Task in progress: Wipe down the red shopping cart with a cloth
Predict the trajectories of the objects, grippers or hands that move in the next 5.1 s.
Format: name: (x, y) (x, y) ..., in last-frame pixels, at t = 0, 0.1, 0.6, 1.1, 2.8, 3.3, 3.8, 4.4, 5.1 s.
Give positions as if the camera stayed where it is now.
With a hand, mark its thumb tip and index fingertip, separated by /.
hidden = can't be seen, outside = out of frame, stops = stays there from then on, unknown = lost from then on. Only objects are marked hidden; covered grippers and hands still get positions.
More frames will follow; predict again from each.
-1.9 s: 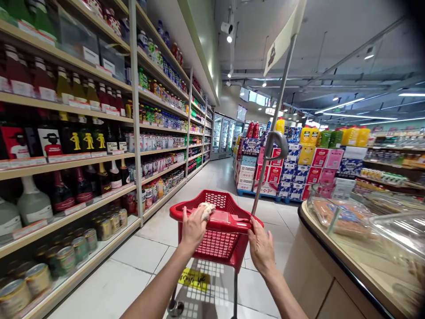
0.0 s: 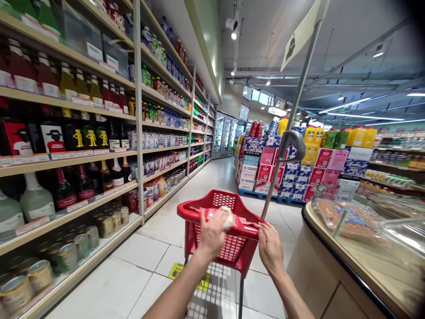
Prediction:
red shopping cart: (220, 232) (220, 232) (217, 236) (224, 232) (232, 241) (236, 276) (234, 293) (242, 289) (250, 308)
off-white cloth: (226, 217) (212, 210) (231, 221) (242, 227) hidden hidden (229, 263) (238, 268) (233, 266)
left hand: (220, 226)/(228, 214) (221, 223)/(228, 212) (226, 230)/(233, 218) (230, 232)/(239, 222) unknown
right hand: (260, 231)/(253, 226) (259, 232)/(252, 226) (261, 237)/(253, 226) (269, 233)/(259, 224) (264, 238)/(262, 247) (290, 260)/(284, 265) (298, 283)/(292, 295) (306, 286)/(290, 278) (289, 310)/(280, 280)

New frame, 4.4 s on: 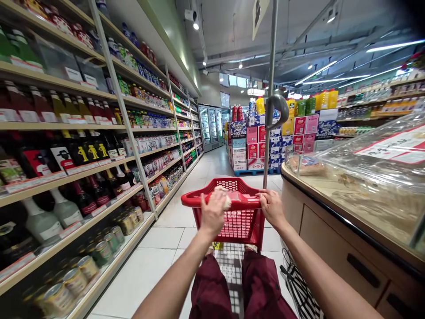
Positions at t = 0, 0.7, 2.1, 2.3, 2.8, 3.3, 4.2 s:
red shopping cart: (230, 212) (231, 212) (226, 210) (222, 211) (214, 213) (212, 220) (216, 222)
off-white cloth: (223, 198) (220, 197) (249, 190) (245, 191) (251, 195) (266, 194) (277, 189)
left hand: (213, 207)/(220, 196) (215, 208)/(219, 193) (227, 207)/(220, 200) (221, 208)/(218, 198) (235, 220)/(233, 206) (232, 220)/(230, 211) (240, 229)/(237, 211)
right hand: (262, 196)/(256, 198) (249, 204)/(245, 194) (254, 199)/(245, 190) (249, 200)/(242, 190) (254, 203)/(247, 195) (270, 198)/(267, 194) (273, 202)/(267, 198)

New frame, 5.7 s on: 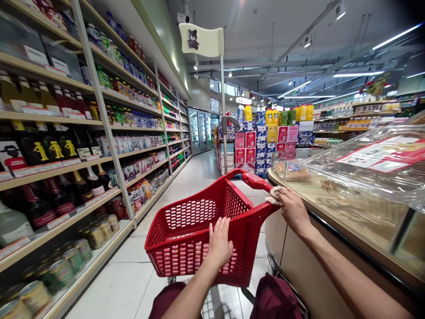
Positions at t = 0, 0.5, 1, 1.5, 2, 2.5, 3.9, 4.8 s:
off-white cloth: (274, 196) (253, 206) (252, 206) (279, 193) (249, 209) (275, 194) hidden (240, 217)
right hand: (265, 203)/(258, 200) (262, 208)/(254, 204) (258, 213)/(251, 209) (273, 207)/(265, 203) (265, 212)/(255, 205) (269, 209)/(260, 200) unknown

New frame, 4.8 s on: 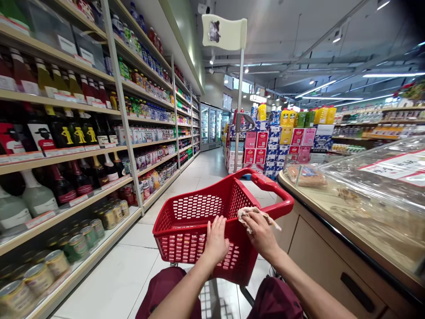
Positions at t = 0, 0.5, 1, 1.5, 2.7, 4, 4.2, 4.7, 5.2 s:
red shopping cart: (212, 225) (212, 225) (212, 221) (213, 223) (216, 225) (218, 223) (221, 222) (219, 222) (217, 224)
off-white cloth: (249, 216) (233, 223) (263, 194) (246, 207) (232, 212) (239, 218) (193, 226) (172, 228) (172, 225)
left hand: (225, 241)/(226, 219) (242, 222)/(239, 216) (206, 230)/(210, 218) (206, 234)/(211, 223) (208, 236)/(213, 225) (234, 222)/(238, 215) (199, 229)/(204, 219) (176, 233)/(182, 221) (169, 235)/(175, 219)
right hand: (251, 222)/(244, 215) (239, 231)/(238, 218) (258, 200)/(252, 194) (259, 203)/(253, 194) (239, 221)/(235, 213) (241, 212)/(240, 198) (238, 215)/(237, 202) (235, 220)/(232, 208) (231, 221)/(230, 212)

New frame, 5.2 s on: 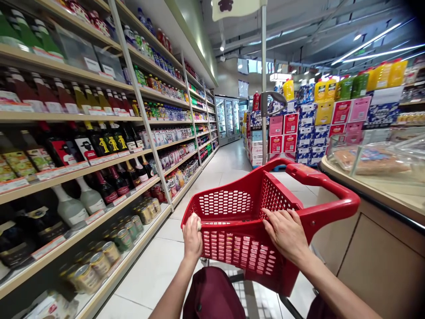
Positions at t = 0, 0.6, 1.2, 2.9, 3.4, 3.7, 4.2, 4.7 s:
red shopping cart: (247, 223) (247, 227) (247, 226) (251, 210) (251, 210) (242, 204) (237, 201) (247, 211)
off-white cloth: (198, 222) (225, 225) (221, 224) hidden (206, 211) (216, 233) (221, 220) (209, 230)
left hand: (196, 233)/(200, 217) (216, 234)/(222, 220) (228, 232)/(234, 220) unknown

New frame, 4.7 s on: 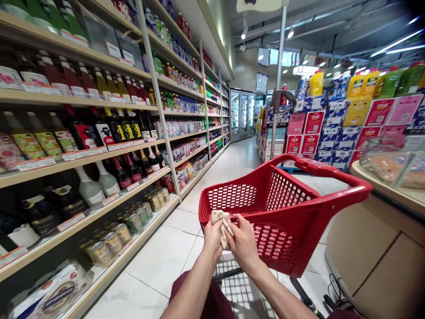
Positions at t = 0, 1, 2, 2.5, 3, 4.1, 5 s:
red shopping cart: (264, 211) (261, 211) (252, 205) (252, 208) (251, 208) (251, 210) (248, 213)
off-white cloth: (222, 225) (239, 230) (272, 213) (290, 222) (311, 218) (272, 228) (215, 222)
left hand: (226, 216)/(224, 215) (222, 206)/(224, 203) (250, 209)/(250, 209) (261, 210)/(257, 206) (260, 211)/(255, 206) (235, 222)/(240, 208) (200, 231)/(210, 216)
right hand: (225, 230)/(222, 221) (241, 235)/(236, 229) (273, 224)/(268, 217) (292, 220)/(286, 217) (319, 218)/(309, 211) (273, 229)/(265, 223) (222, 233)/(216, 227)

